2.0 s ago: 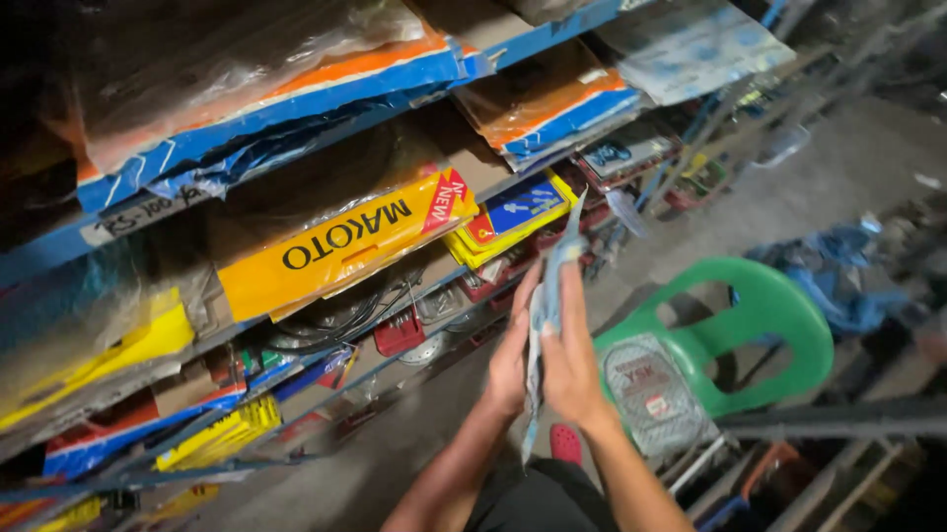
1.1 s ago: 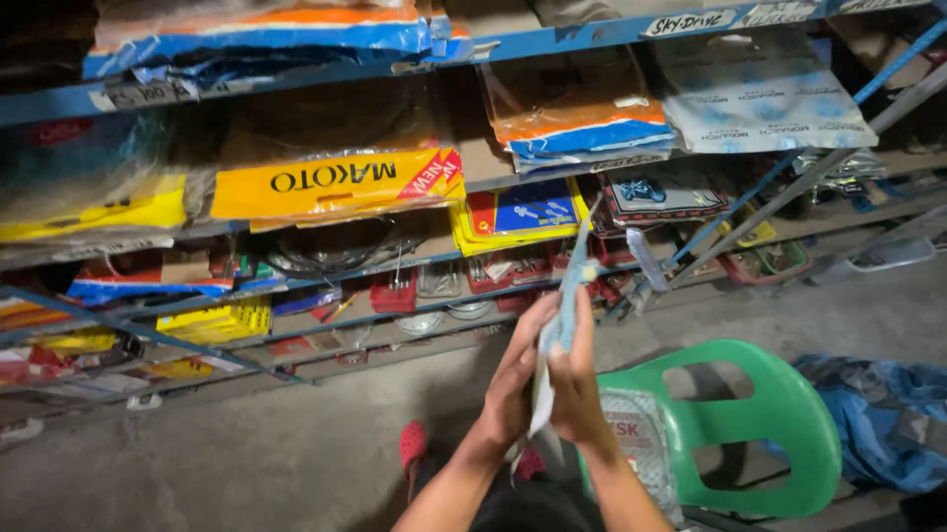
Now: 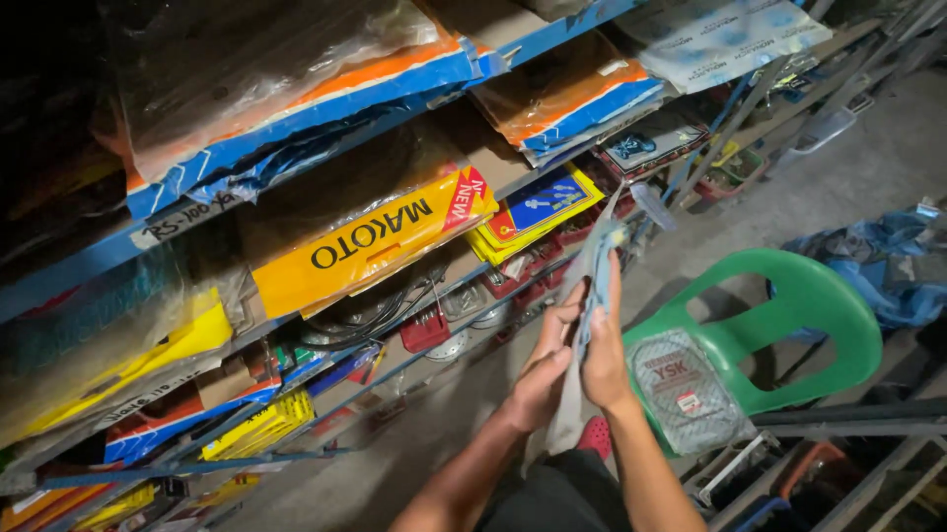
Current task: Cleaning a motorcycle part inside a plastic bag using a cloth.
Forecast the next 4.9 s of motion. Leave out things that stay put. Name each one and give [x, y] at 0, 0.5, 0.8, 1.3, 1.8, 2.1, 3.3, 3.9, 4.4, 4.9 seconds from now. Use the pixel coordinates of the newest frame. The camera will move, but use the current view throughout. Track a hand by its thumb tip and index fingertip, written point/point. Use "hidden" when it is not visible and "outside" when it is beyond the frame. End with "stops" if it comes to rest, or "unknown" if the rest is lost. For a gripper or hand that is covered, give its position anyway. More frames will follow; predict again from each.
translucent blue-printed plastic bag containing a cable: [580, 313] [579, 312] [593, 330] [591, 337] [543, 316] [580, 312] [539, 339] [541, 332] [520, 342] [545, 321]
light blue cloth: [599, 288] [581, 274] [572, 282] [562, 269] [548, 265] [552, 309] [550, 367] [523, 339] [522, 305] [555, 291]
left hand: [568, 340]/[587, 306] [582, 318]/[574, 265] [608, 331]/[572, 276] [593, 343]/[584, 301] [515, 313]/[530, 257] [529, 320]/[557, 272] [543, 382]/[520, 332] [542, 367]/[518, 329] [514, 327]/[517, 287] [546, 315]/[547, 279]
right hand: [592, 308]/[608, 251] [581, 306]/[583, 243] [588, 310]/[570, 250] [572, 294]/[557, 240] [543, 290]/[550, 245] [544, 329]/[564, 272] [574, 374]/[532, 326] [551, 374]/[516, 316] [535, 323]/[539, 274] [555, 312]/[562, 267]

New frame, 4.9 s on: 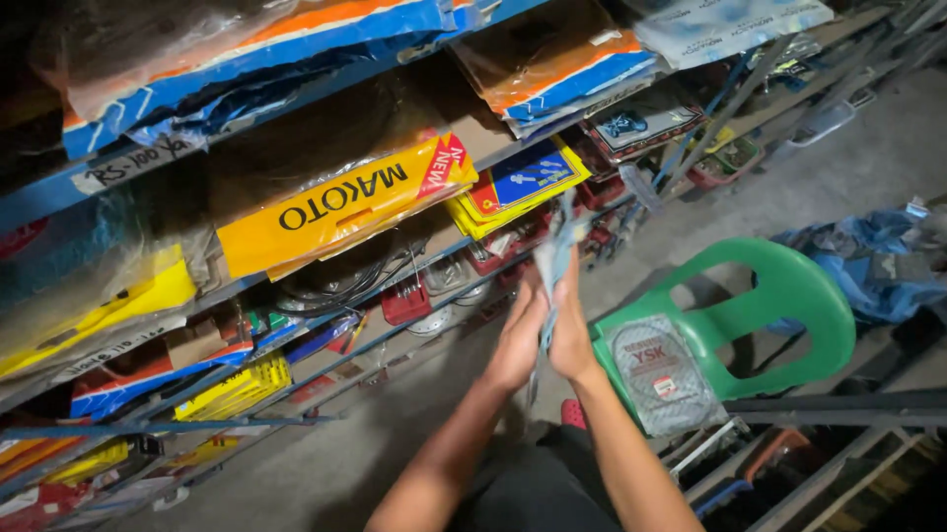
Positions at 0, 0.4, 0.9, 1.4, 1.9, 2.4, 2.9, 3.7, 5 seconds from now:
translucent blue-printed plastic bag containing a cable: [547, 296] [531, 289] [559, 292] [580, 303] [603, 280] [583, 282] [595, 265] [593, 275] [673, 361]
light blue cloth: [558, 266] [524, 251] [547, 269] [572, 277] [597, 288] [589, 265] [606, 295] [588, 250] [705, 318]
left hand: [550, 288]/[551, 254] [537, 279]/[495, 239] [589, 298]/[517, 264] [558, 313]/[531, 270] [602, 302]/[603, 258] [559, 288]/[594, 272] [574, 262]/[578, 223] [601, 294]/[566, 240] [657, 333]/[665, 301]
right hand: [558, 287]/[565, 243] [530, 294]/[521, 252] [567, 326]/[541, 271] [589, 316]/[561, 258] [613, 287]/[612, 245] [585, 282]/[586, 252] [593, 312]/[591, 267] [592, 277]/[586, 224] [712, 344]/[709, 286]

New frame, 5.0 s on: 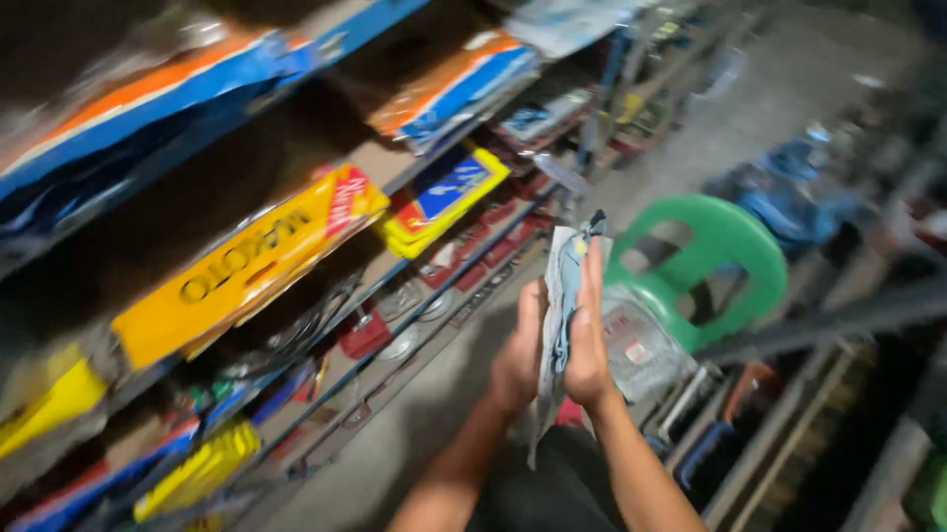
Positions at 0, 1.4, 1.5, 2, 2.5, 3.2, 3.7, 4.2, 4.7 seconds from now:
translucent blue-printed plastic bag containing a cable: [555, 332] [393, 362] [400, 339] [420, 335] [421, 331] [425, 275] [446, 317] [419, 348] [348, 324]
light blue cloth: [571, 288] [374, 322] [358, 317] [410, 296] [427, 291] [426, 228] [419, 255] [386, 271] [345, 304]
left hand: [540, 308]/[548, 274] [376, 363]/[383, 319] [371, 341]/[389, 314] [415, 317]/[416, 277] [391, 317]/[407, 265] [461, 327]/[418, 271] [443, 315]/[417, 270] [383, 314]/[377, 283] [341, 342]/[345, 291]
right hand: [578, 312]/[572, 255] [402, 352]/[361, 296] [396, 367]/[355, 305] [427, 323]/[415, 274] [430, 310]/[432, 261] [435, 260]/[419, 227] [430, 273]/[415, 241] [400, 289]/[384, 250] [347, 344]/[334, 290]

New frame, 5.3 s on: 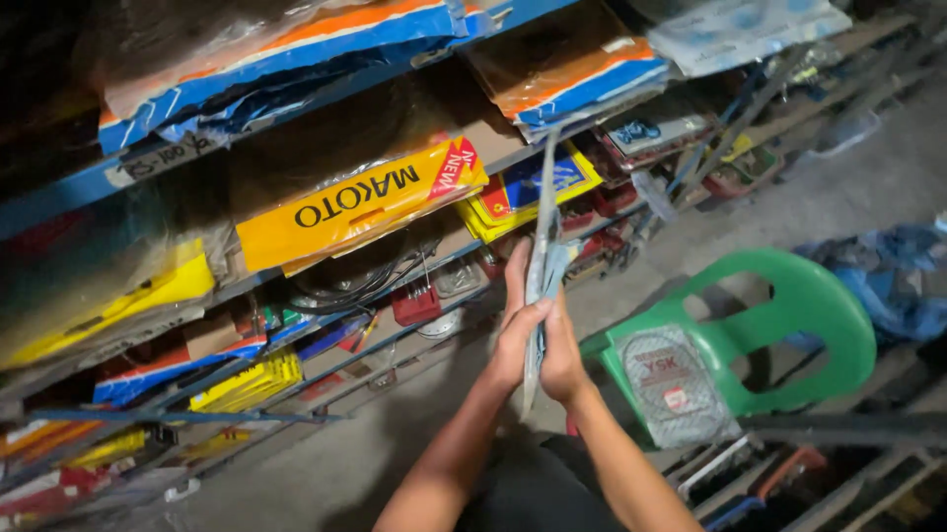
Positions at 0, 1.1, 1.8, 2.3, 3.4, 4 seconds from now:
translucent blue-printed plastic bag containing a cable: [539, 278] [465, 309] [537, 334] [625, 317] [533, 325] [531, 323]
light blue cloth: [555, 273] [465, 320] [541, 259] [726, 288] [506, 299] [533, 275]
left hand: [547, 299]/[533, 244] [490, 338]/[478, 310] [536, 321]/[531, 334] [566, 336]/[567, 316] [507, 324]/[497, 318] [526, 315]/[514, 300]
right hand: [552, 309]/[546, 269] [494, 341]/[460, 301] [543, 286]/[530, 251] [738, 261]/[719, 291] [499, 283]/[510, 282] [519, 260]/[540, 268]

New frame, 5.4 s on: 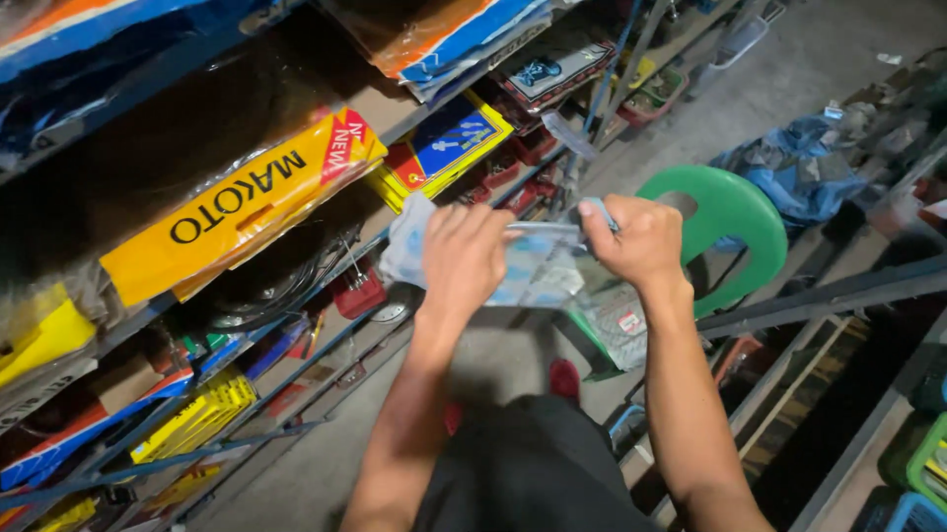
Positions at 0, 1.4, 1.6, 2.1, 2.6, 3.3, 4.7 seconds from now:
translucent blue-printed plastic bag containing a cable: [518, 263] [485, 230] [463, 231] [447, 244] [386, 282] [412, 290] [426, 208]
light blue cloth: [598, 217] [548, 107] [535, 167] [469, 181] [446, 197] [465, 209] [395, 268]
left hand: [514, 230]/[515, 224] [402, 253]/[414, 250] [378, 249]/[391, 240] [390, 231]/[323, 200] [301, 240]/[291, 239] [318, 251]/[321, 258] [396, 249]/[388, 236]
right hand: [579, 210]/[614, 235] [551, 131]/[526, 128] [527, 165]/[509, 163] [455, 190]/[468, 202] [436, 205]/[461, 211] [448, 219]/[489, 222] [405, 301]/[391, 255]

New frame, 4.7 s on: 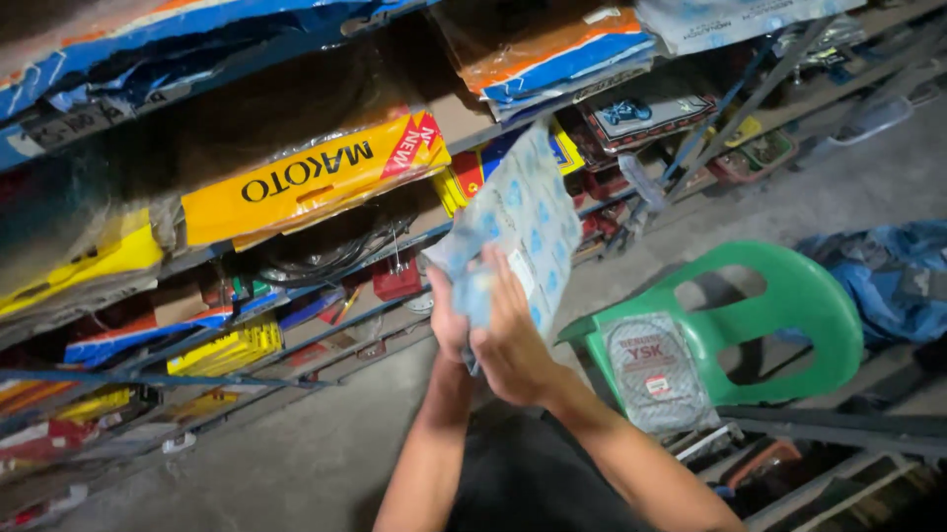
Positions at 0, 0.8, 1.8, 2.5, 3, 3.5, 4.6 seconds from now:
translucent blue-printed plastic bag containing a cable: [511, 236] [554, 247] [597, 208] [662, 214] [758, 117] [778, 64] [828, 12]
light blue cloth: [475, 291] [504, 237] [715, 208] [741, 324] [867, 198] [915, 103] [870, 85]
left hand: [470, 266]/[463, 250] [499, 287]/[498, 262] [558, 340]/[561, 341] [581, 319]/[575, 259] [666, 207]/[655, 170] [734, 144]/[720, 124] [810, 106]/[794, 65]
right hand: [475, 322]/[475, 279] [496, 277]/[508, 217] [721, 184]/[672, 201] [711, 311]/[716, 306] [850, 178]/[842, 174] [885, 111]/[895, 90] [837, 82]/[841, 78]

